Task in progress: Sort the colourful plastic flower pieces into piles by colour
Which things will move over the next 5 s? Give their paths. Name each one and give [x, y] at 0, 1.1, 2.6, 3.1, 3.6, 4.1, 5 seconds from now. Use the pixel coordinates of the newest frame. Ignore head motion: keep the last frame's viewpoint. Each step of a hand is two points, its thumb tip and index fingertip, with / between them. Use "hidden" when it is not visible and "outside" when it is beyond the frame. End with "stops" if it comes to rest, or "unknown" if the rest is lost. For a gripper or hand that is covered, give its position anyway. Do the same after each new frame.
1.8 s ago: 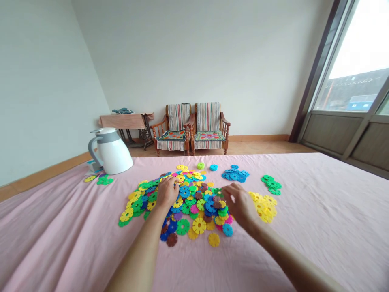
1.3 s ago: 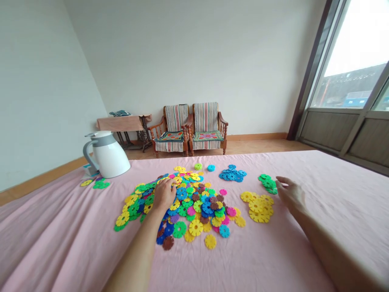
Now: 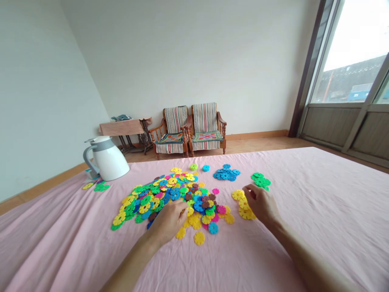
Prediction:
left hand: [187, 209]/[189, 219] [186, 205]/[191, 202] [192, 167]/[189, 164] [193, 168]/[192, 166] [182, 173]/[183, 173] unknown
right hand: [245, 189]/[244, 195] [255, 184]/[255, 191] [248, 188]/[249, 195] [247, 188]/[248, 195] stops

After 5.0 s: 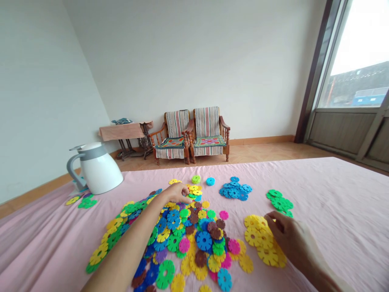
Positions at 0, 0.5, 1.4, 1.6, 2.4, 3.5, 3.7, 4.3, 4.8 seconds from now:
small lime flower piece: hidden [187, 193] [194, 176] [195, 177] stops
left hand: [190, 203]/[187, 198] [192, 201]/[188, 196] [197, 180]/[194, 177] [198, 181]/[195, 178] [193, 184]/[202, 177] [183, 194]/[189, 186] [172, 202]/[178, 195] [185, 244]/[193, 240] [187, 253]/[193, 233]
right hand: [266, 217]/[267, 228] [266, 218]/[267, 229] [264, 219]/[265, 230] [263, 218]/[265, 230] [264, 218]/[265, 230] [265, 217]/[265, 226] [260, 218]/[258, 222] [224, 254]/[212, 236] [209, 238]/[202, 236]

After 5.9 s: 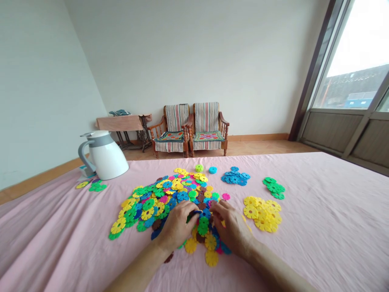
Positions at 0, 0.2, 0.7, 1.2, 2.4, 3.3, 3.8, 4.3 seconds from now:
blue flower piece: hidden hidden [202, 210] [235, 183] hidden hidden hidden hidden
left hand: [197, 213]/[201, 214] [188, 208]/[195, 200] [195, 214]/[204, 209] [196, 215]/[203, 214] [194, 216]/[199, 217] [186, 221]/[201, 224] [181, 207]/[192, 207] [158, 258]/[162, 225]
right hand: [215, 215]/[209, 219] [213, 219]/[202, 211] [207, 215]/[204, 220] [242, 185]/[238, 182] [208, 226]/[198, 216] [214, 215]/[210, 219] [218, 212]/[216, 220] [220, 208]/[219, 217]

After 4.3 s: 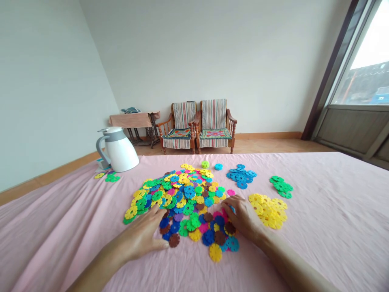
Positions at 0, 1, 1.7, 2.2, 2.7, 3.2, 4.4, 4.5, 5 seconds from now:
blue flower piece: hidden hidden [197, 201] [212, 203] [241, 184] [241, 184] hidden hidden hidden
green flower piece: hidden hidden hidden hidden hidden [205, 199] [242, 181] [262, 180] [276, 183]
left hand: [166, 243]/[169, 215] [209, 205]/[213, 198] [198, 201]/[199, 202] [206, 199]/[208, 202] [194, 192]/[196, 196] stops
right hand: [225, 202]/[223, 211] [215, 205]/[218, 187] [215, 209]/[211, 206] [218, 204]/[216, 205] [243, 178]/[242, 180] [210, 203]/[203, 196] [244, 176]/[243, 174] [264, 175]/[264, 173] [228, 193]/[226, 193]

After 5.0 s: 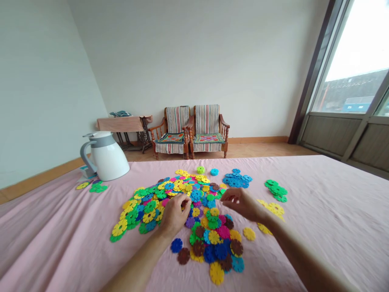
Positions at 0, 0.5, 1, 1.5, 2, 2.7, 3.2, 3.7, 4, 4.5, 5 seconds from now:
green flower piece: [213, 221] [212, 213] [262, 182] [266, 184] stops
blue flower piece: hidden hidden hidden hidden hidden [212, 205] [212, 203] [211, 199] [223, 200] [263, 183] [247, 183]
left hand: [189, 201]/[191, 206] [189, 201]/[191, 206] [189, 201]/[191, 206] [197, 205]/[202, 192] [200, 215]/[205, 211] [196, 214]/[201, 211] [195, 209]/[199, 209] [196, 204]/[198, 206] [195, 202]/[197, 204] [192, 200]/[193, 203] [192, 201]/[193, 204]
right hand: [226, 200]/[224, 200] [212, 215]/[210, 220] [263, 181]/[263, 180] [241, 187]/[236, 184] [209, 204]/[213, 199] [218, 203]/[215, 202] [211, 209]/[211, 201] [217, 201]/[216, 198] [222, 195]/[220, 194] [266, 180]/[264, 178] unknown

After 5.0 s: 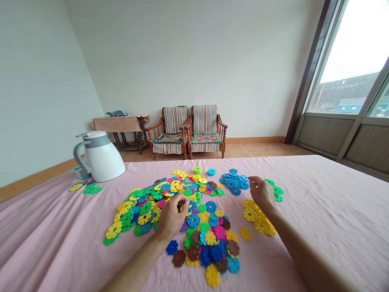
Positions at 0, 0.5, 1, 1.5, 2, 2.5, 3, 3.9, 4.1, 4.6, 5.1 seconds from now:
blue flower piece: [211, 207] [211, 205] [236, 188] [235, 190] hidden hidden hidden hidden hidden hidden hidden
blue flower piece: hidden hidden hidden [199, 207] [230, 186] [230, 187] hidden hidden hidden hidden hidden
blue flower piece: [193, 221] [193, 221] [193, 221] [193, 221] [193, 221] [193, 220] [195, 219] [231, 185] hidden hidden hidden
yellow flower piece: [181, 208] [181, 208] [181, 208] [185, 209] [187, 209] [187, 209] [187, 209] [187, 210] [187, 210] [211, 202] hidden
left hand: [189, 202]/[190, 205] [189, 202]/[190, 206] [189, 202]/[190, 205] [195, 204]/[197, 206] [184, 200]/[188, 198] [179, 199]/[184, 199] [180, 200]/[186, 199] [190, 213]/[187, 207] [189, 211]/[187, 208] [196, 207]/[198, 207] [191, 206]/[195, 207]

